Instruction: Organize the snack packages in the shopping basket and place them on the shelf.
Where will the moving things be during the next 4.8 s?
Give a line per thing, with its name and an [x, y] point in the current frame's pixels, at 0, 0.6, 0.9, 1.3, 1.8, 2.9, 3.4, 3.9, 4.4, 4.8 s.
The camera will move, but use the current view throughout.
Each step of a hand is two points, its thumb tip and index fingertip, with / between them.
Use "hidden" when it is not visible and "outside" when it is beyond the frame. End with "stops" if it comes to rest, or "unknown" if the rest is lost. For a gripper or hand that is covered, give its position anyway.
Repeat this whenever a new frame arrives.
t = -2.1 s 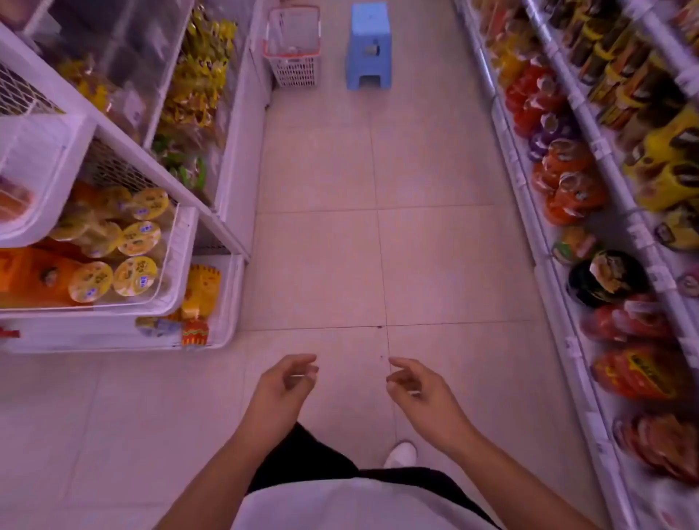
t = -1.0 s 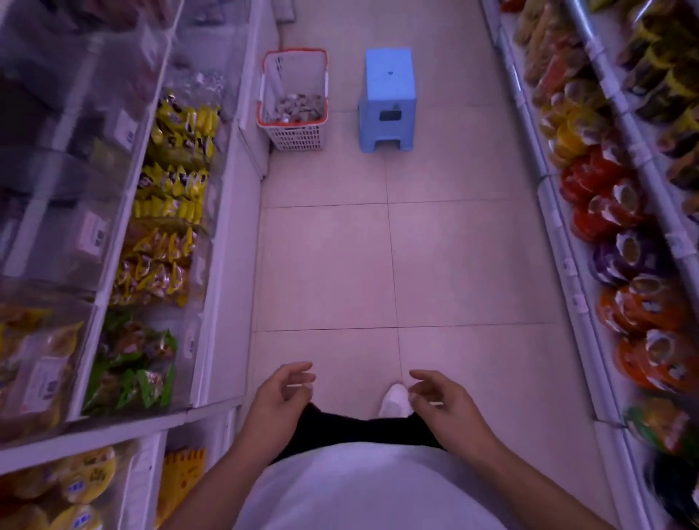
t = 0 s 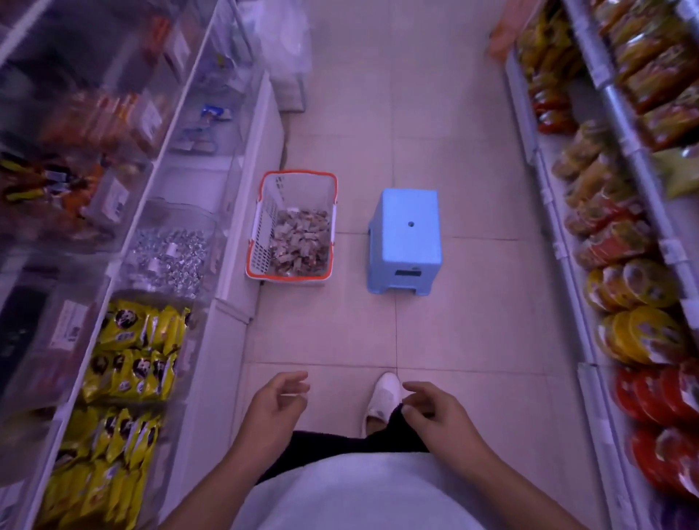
bunch of clear-wrapped snack packets: hidden hidden hidden hidden hidden hidden [287, 246] [265, 188] [260, 197] [248, 196]
left hand: [304, 399]/[310, 379] [332, 222]/[338, 206] [349, 181]/[352, 171] [368, 175]/[363, 164] [293, 188]/[290, 186] [308, 247]/[300, 244] [287, 251]/[286, 248] [259, 190]/[255, 199] [246, 201]/[246, 199] [252, 185]/[244, 190]
right hand: [407, 413]/[400, 389] [412, 226]/[407, 214] [422, 186]/[416, 178] [419, 157]/[408, 155] [332, 145]/[324, 151] [307, 238]/[292, 239] [293, 244]/[288, 247] [267, 177]/[259, 183] [262, 198]/[254, 201] [252, 199]/[247, 201]

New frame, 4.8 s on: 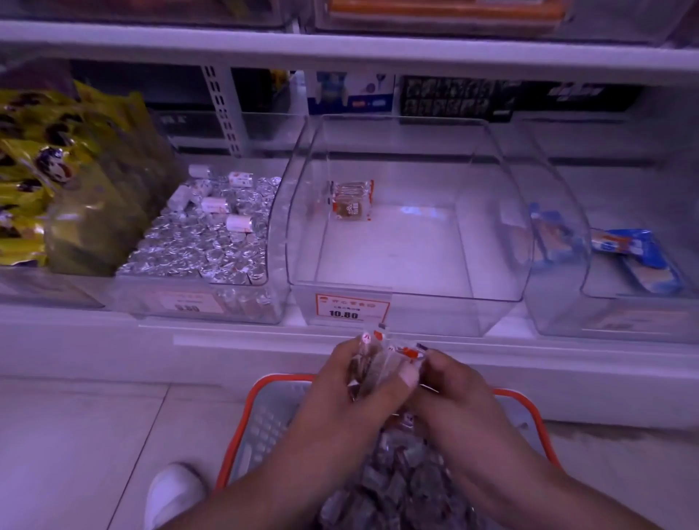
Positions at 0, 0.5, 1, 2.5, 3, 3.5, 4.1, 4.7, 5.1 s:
bunch of clear-wrapped snack packets: [387, 366] [397, 382] [395, 387] [386, 370] [407, 323] [350, 209] [349, 214] stops
left hand: [413, 376]/[402, 351] [368, 368]/[396, 367] [377, 337]/[389, 361] [431, 383]/[405, 356] [391, 326]/[394, 260] [299, 248]/[274, 194] [303, 250]/[274, 188] [302, 252]/[271, 188] [302, 251]/[268, 185]
right hand: [383, 380]/[380, 363] [417, 394]/[418, 359] [411, 402]/[403, 360] [408, 384]/[380, 378] [417, 349]/[392, 297] [349, 223]/[344, 216] [353, 226]/[348, 185] [350, 230]/[365, 185] [351, 227]/[367, 186]

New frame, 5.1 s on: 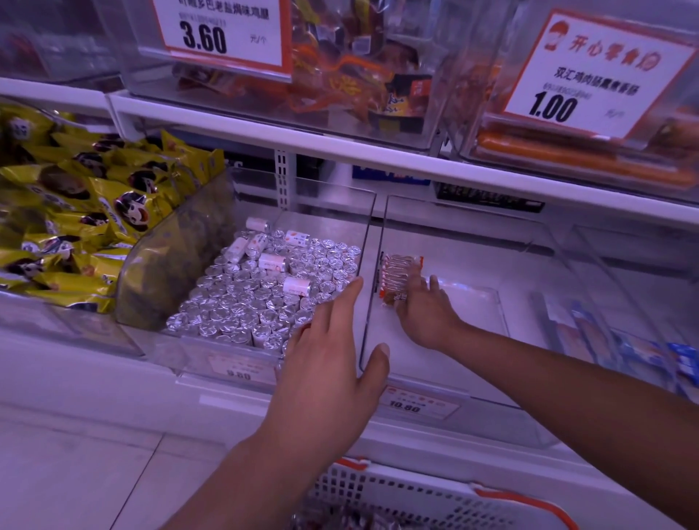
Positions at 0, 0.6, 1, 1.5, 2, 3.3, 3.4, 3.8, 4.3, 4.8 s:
bunch of clear-wrapped snack packets: hidden hidden hidden hidden hidden outside outside [450, 517] outside [465, 515]
left hand: [386, 340]/[360, 269] [381, 352]/[359, 280] outside/[364, 528] outside/[328, 524] outside/[316, 510] outside outside [412, 529]/[427, 506] [435, 485]/[454, 471] [450, 504]/[443, 465]
right hand: [399, 300]/[418, 262] [396, 299]/[424, 258] outside/[427, 525] outside/[397, 518] outside/[355, 529] outside outside [491, 524]/[452, 524] outside outside/[488, 498]

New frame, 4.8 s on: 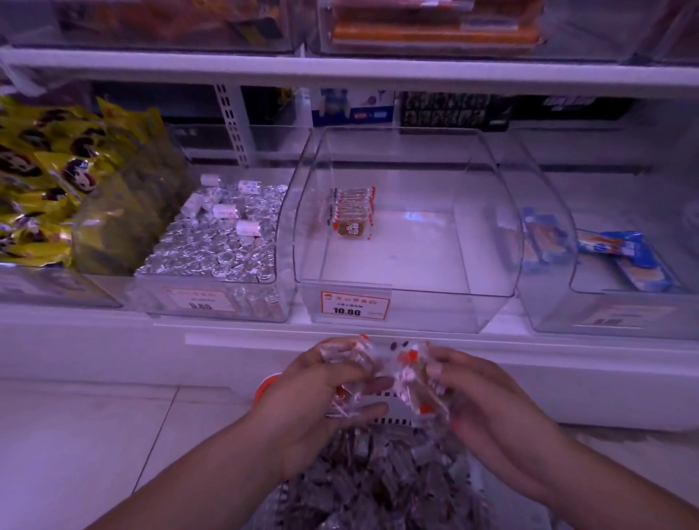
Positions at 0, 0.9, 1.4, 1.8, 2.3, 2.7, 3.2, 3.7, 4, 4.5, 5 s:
bunch of clear-wrapped snack packets: [388, 379] [392, 380] [397, 366] [397, 395] [376, 447] [397, 384] [372, 379] [325, 308] [339, 248] [351, 231] [351, 240]
left hand: [376, 375]/[378, 350] [383, 360]/[400, 355] [400, 374]/[393, 338] [378, 349]/[386, 359] [378, 340]/[412, 418] [359, 313]/[390, 346] [366, 326]/[382, 327] [316, 268]/[302, 243] [277, 207]/[290, 188] [296, 257]/[277, 208] [300, 267]/[280, 219]
right hand: [422, 382]/[404, 363] [417, 366]/[394, 368] [431, 358]/[405, 356] [410, 387]/[387, 399] [401, 466]/[352, 404] [412, 407]/[400, 331] [359, 405]/[382, 327] [305, 332]/[315, 249] [315, 282]/[297, 216] [348, 253]/[342, 226] [344, 262]/[356, 192]

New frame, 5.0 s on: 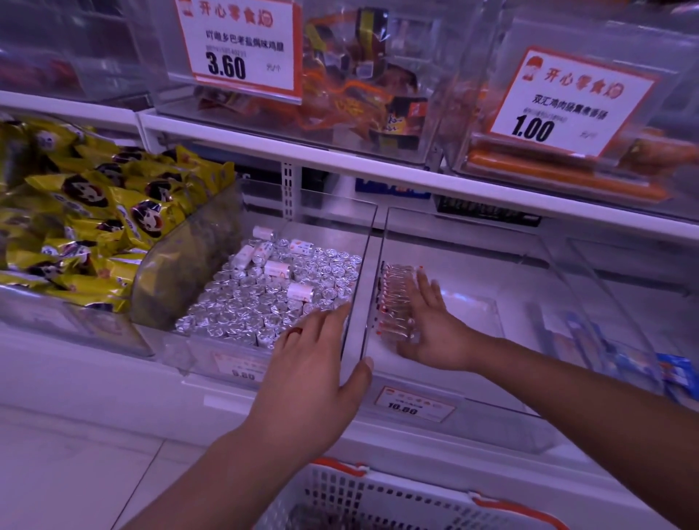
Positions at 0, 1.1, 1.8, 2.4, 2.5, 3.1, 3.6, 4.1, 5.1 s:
left hand: [368, 356]/[352, 299] [366, 356]/[350, 296] [367, 357]/[349, 296] [368, 357]/[352, 296] [368, 358]/[352, 297] [381, 518]/[397, 498] outside outside outside
right hand: [390, 342]/[412, 272] [390, 324]/[394, 279] [390, 322]/[394, 280] [391, 325]/[398, 282] [390, 334]/[399, 281] outside outside outside outside

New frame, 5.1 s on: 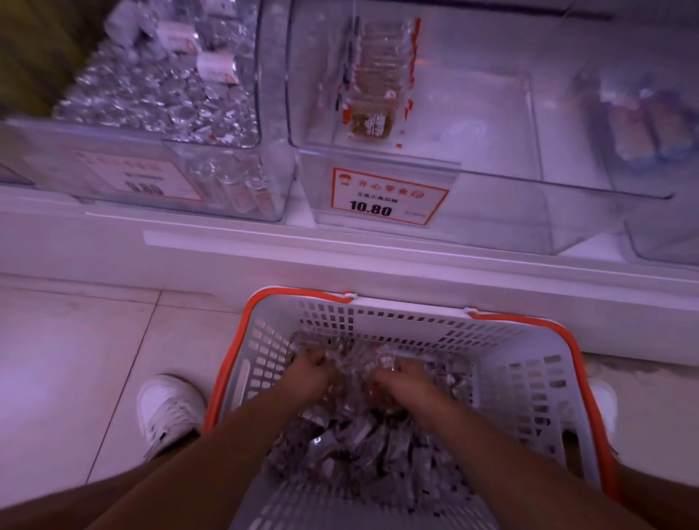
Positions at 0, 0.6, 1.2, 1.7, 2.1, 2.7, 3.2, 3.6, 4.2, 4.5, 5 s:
bunch of clear-wrapped snack packets: [363, 374] [495, 315] [434, 291] [406, 305] [404, 289] [415, 273] [425, 275] [434, 263] [371, 138] [379, 62] [361, 130]
left hand: [335, 369]/[342, 371] [438, 272]/[459, 279] [411, 248]/[406, 247] [408, 253]/[407, 260] [352, 229]/[389, 263] [439, 238]/[417, 256] [463, 281]/[375, 179] [461, 294]/[435, 211] [399, 200]/outside [215, 40]/outside [275, 122]/[259, 50]
right hand: [365, 373]/[366, 369] [511, 326]/[463, 269] [463, 284]/[438, 275] [415, 294]/[385, 278] [441, 275]/[427, 251] [416, 286]/[384, 264] [415, 292]/[376, 257] [443, 290]/[395, 221] [407, 189]/[346, 48] [394, 93]/[381, 13] [367, 155]/[353, 90]

